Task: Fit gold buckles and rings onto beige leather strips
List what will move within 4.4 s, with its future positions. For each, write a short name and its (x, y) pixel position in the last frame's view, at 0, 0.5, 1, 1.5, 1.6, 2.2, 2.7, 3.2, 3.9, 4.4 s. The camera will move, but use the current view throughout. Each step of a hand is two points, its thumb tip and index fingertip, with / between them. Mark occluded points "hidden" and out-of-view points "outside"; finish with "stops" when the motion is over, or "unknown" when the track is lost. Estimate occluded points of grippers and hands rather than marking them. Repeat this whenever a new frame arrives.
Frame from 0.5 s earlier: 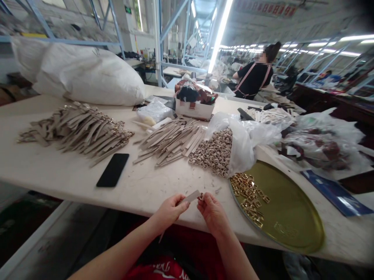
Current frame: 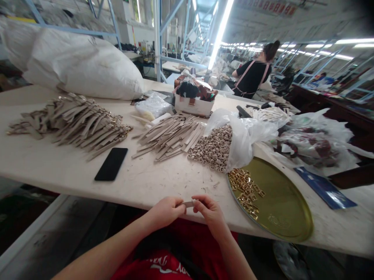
beige leather strip: (186, 205) (192, 202) (193, 199) (186, 200) (184, 203) (175, 193) (185, 198) (186, 199) (189, 204) (192, 199)
gold buckle: hidden hidden hidden (212, 189) (201, 193) (188, 187) (193, 193) (187, 199) stops
small beige ring: (193, 203) (198, 197) hidden hidden hidden hidden hidden hidden hidden hidden
left hand: (182, 208)/(182, 216) (198, 204)/(197, 199) (208, 190)/(203, 198) (202, 186)/(201, 194) (202, 189)/(198, 196) (187, 186)/(186, 189) (186, 198)/(185, 207) (184, 205)/(186, 206) (188, 205)/(186, 207) (193, 203)/(185, 208)
right hand: (195, 202)/(193, 198) (199, 195)/(198, 197) (241, 187)/(236, 188) (217, 193)/(213, 193) (205, 199)/(201, 202) (191, 193)/(190, 185) (196, 191)/(195, 187) (191, 197)/(190, 192) (193, 196)/(191, 202) (192, 199)/(188, 200)

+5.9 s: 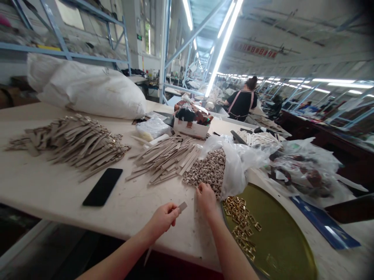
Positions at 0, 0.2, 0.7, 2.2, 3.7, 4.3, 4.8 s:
beige leather strip: (178, 209) (179, 204) (176, 225) (169, 240) (183, 218) (175, 218) (186, 219)
beige leather strip: hidden hidden hidden hidden hidden (183, 162) (172, 197)
gold buckle: hidden hidden hidden (179, 234) hidden hidden (192, 215)
small beige ring: (198, 187) (187, 199) (181, 223) (175, 236) hidden (188, 214) hidden
left hand: (181, 208)/(178, 214) (180, 204)/(177, 211) (179, 225)/(175, 234) (178, 244)/(176, 241) (185, 220)/(178, 225) (181, 169)/(179, 171) (184, 217)/(185, 218)
right hand: (195, 188)/(197, 189) (190, 199)/(189, 204) (183, 224)/(181, 220) (183, 230)/(185, 238) (188, 219)/(187, 216) (194, 215)/(190, 210) (208, 197)/(205, 197)

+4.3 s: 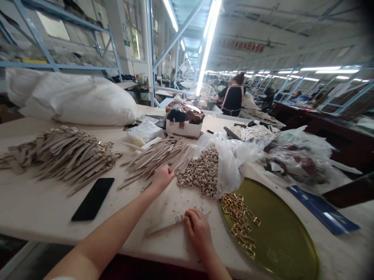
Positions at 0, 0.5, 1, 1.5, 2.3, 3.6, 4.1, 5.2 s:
beige leather strip: (174, 165) (161, 203) (154, 241) (153, 246) (163, 237) (155, 235) (171, 242) (169, 245)
gold buckle: hidden hidden hidden hidden (233, 215) (186, 228) (172, 239) (166, 241)
small beige ring: hidden hidden (187, 211) (174, 222) hidden hidden hidden hidden
left hand: (172, 172)/(170, 174) (175, 223)/(176, 224) (174, 218)/(179, 210) (175, 225)/(170, 227) (164, 240)/(165, 248) (169, 238)/(165, 246) (168, 248)/(170, 255) (169, 247)/(165, 254)
right hand: (188, 218)/(184, 214) (203, 198)/(200, 198) (189, 211)/(187, 205) (176, 220)/(177, 221) (227, 217)/(227, 215) (186, 228)/(188, 222) (172, 243)/(170, 235) (173, 246)/(175, 251)

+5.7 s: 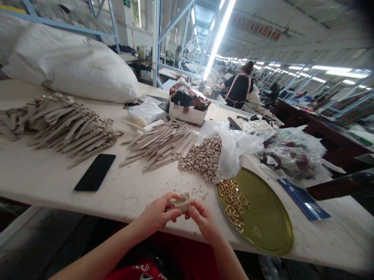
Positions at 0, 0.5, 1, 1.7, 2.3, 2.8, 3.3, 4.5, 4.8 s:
beige leather strip: (177, 207) (178, 198) (175, 200) (180, 169) (176, 174) (172, 205) (169, 216) (170, 229) (169, 231)
gold buckle: (173, 205) hidden hidden hidden (179, 175) (177, 208) (178, 210) (183, 225) (182, 228)
small beige ring: hidden (211, 175) (183, 198) (184, 167) hidden hidden hidden hidden hidden
left hand: (181, 211)/(180, 206) (182, 197)/(178, 203) (175, 202)/(172, 208) (184, 171)/(179, 176) (178, 178)/(178, 173) (174, 206)/(167, 202) (172, 212)/(170, 211) (172, 231)/(172, 233) (170, 233)/(161, 248)
right hand: (189, 203)/(185, 208) (211, 177)/(209, 176) (185, 197)/(183, 203) (185, 167)/(182, 171) (187, 170)/(184, 179) (177, 204)/(173, 205) (173, 216)/(176, 215) (176, 227)/(176, 228) (175, 230)/(174, 230)

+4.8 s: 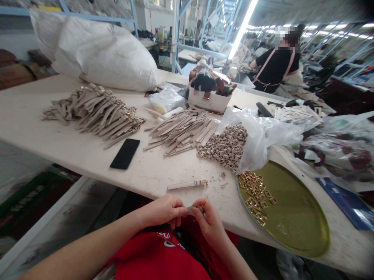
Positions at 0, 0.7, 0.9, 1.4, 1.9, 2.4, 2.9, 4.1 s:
beige leather strip: (188, 210) (190, 207) (189, 206) (189, 188) (183, 185) stops
beige leather strip: hidden hidden hidden hidden hidden (183, 147) (176, 220) (172, 165)
gold buckle: (200, 209) hidden hidden hidden hidden (203, 182) stops
small beige ring: (191, 210) (193, 207) (191, 205) (191, 187) (195, 182) stops
left hand: (190, 212)/(181, 222) (194, 206)/(187, 215) (192, 206)/(186, 213) (190, 187)/(184, 193) (186, 147)/(185, 148) (180, 154)/(179, 155) (191, 208)/(193, 206) (187, 170)/(184, 168)
right hand: (194, 210)/(193, 210) (196, 204)/(195, 205) (196, 203)/(194, 203) (195, 185)/(190, 185) (204, 172)/(201, 174) (209, 174)/(207, 172) (202, 185)/(200, 191) (200, 187)/(200, 182)

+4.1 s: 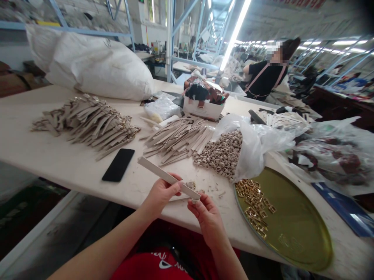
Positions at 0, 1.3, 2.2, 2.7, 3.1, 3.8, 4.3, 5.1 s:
beige leather strip: (168, 178) (158, 204) (192, 206) (179, 234) (169, 245) (187, 209) (190, 209) (187, 211)
gold buckle: hidden hidden hidden hidden hidden (200, 200) (200, 199) (189, 210)
left hand: (183, 183)/(179, 181) (183, 204)/(180, 202) (195, 208)/(192, 214) (193, 224)/(192, 229) (184, 230)/(184, 235) (191, 207)/(191, 215) (190, 210)/(188, 219) (190, 212)/(189, 217)
right hand: (197, 201)/(197, 195) (198, 209)/(196, 205) (232, 197)/(230, 194) (244, 195)/(240, 195) (242, 197)/(239, 198) (201, 201)/(201, 195) (202, 195)/(203, 192) (192, 210)/(190, 209)

